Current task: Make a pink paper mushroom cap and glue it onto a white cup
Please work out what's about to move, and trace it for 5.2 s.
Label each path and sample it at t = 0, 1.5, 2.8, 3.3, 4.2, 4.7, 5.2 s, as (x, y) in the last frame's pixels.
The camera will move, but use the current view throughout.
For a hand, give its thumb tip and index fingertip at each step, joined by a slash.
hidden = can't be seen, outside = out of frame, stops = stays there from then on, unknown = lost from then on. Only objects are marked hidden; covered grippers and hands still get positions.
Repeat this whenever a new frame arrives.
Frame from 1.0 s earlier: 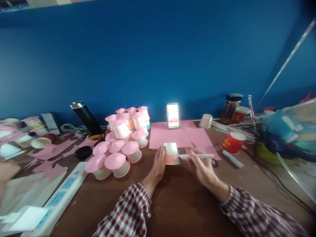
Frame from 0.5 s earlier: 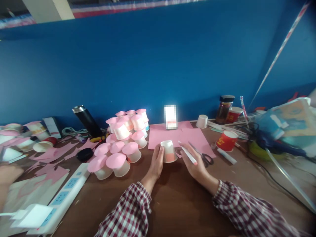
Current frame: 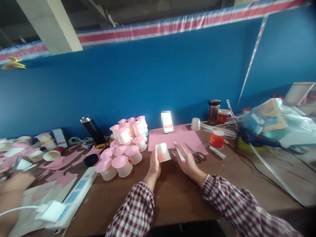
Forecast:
white marker with pink end: (180, 153) (175, 160) (176, 158) (177, 157) (179, 160) stops
left hand: (154, 148)/(159, 145) (154, 151)/(161, 148) (170, 157)/(164, 149) (171, 157)/(164, 149) (169, 155)/(157, 147) stops
right hand: (176, 152)/(173, 145) (173, 162)/(167, 152) (173, 159)/(169, 150) (172, 158)/(169, 150) (172, 158)/(171, 158) (173, 158)/(171, 160) (174, 157)/(173, 160)

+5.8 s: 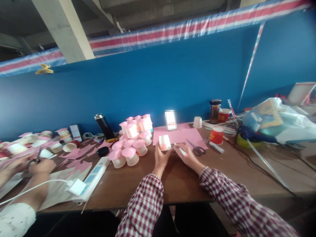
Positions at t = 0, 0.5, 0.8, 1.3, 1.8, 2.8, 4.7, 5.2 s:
white marker with pink end: (182, 151) (182, 150) (181, 149) (182, 149) (181, 150) (181, 150) hidden (184, 142)

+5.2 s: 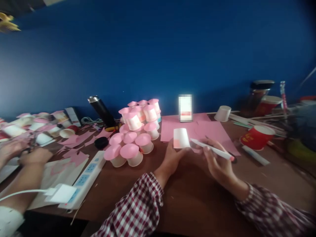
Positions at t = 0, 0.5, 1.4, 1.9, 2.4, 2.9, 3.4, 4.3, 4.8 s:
white paper cup with pink coloring: (181, 138) (183, 140) (186, 141) (186, 144) stops
left hand: (190, 148)/(183, 138) (191, 150)/(184, 139) (194, 151)/(186, 138) (198, 155)/(188, 141) stops

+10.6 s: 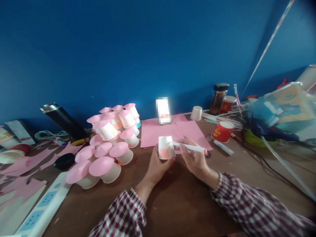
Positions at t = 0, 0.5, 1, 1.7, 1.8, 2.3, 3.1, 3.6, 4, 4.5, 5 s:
left hand: (175, 157)/(167, 143) (175, 156)/(166, 143) (174, 156)/(166, 144) (168, 150)/(165, 142) (157, 146)/(164, 140) (159, 145)/(166, 141) (165, 149)/(165, 142) (170, 150)/(169, 146) stops

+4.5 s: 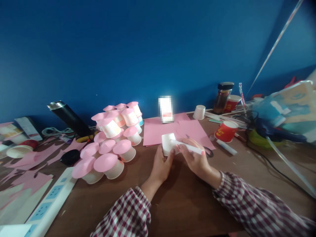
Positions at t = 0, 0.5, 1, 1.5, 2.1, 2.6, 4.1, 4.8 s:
white paper cup with pink coloring: (169, 144) (169, 144) (169, 144) (169, 144) (169, 144) (170, 144) (163, 138) (163, 136)
left hand: (174, 149)/(171, 144) (173, 149)/(171, 146) (173, 149)/(170, 146) (172, 149)/(170, 145) (173, 149)/(171, 146) (173, 149)/(171, 145) (157, 141)/(168, 139) (155, 141)/(164, 139)

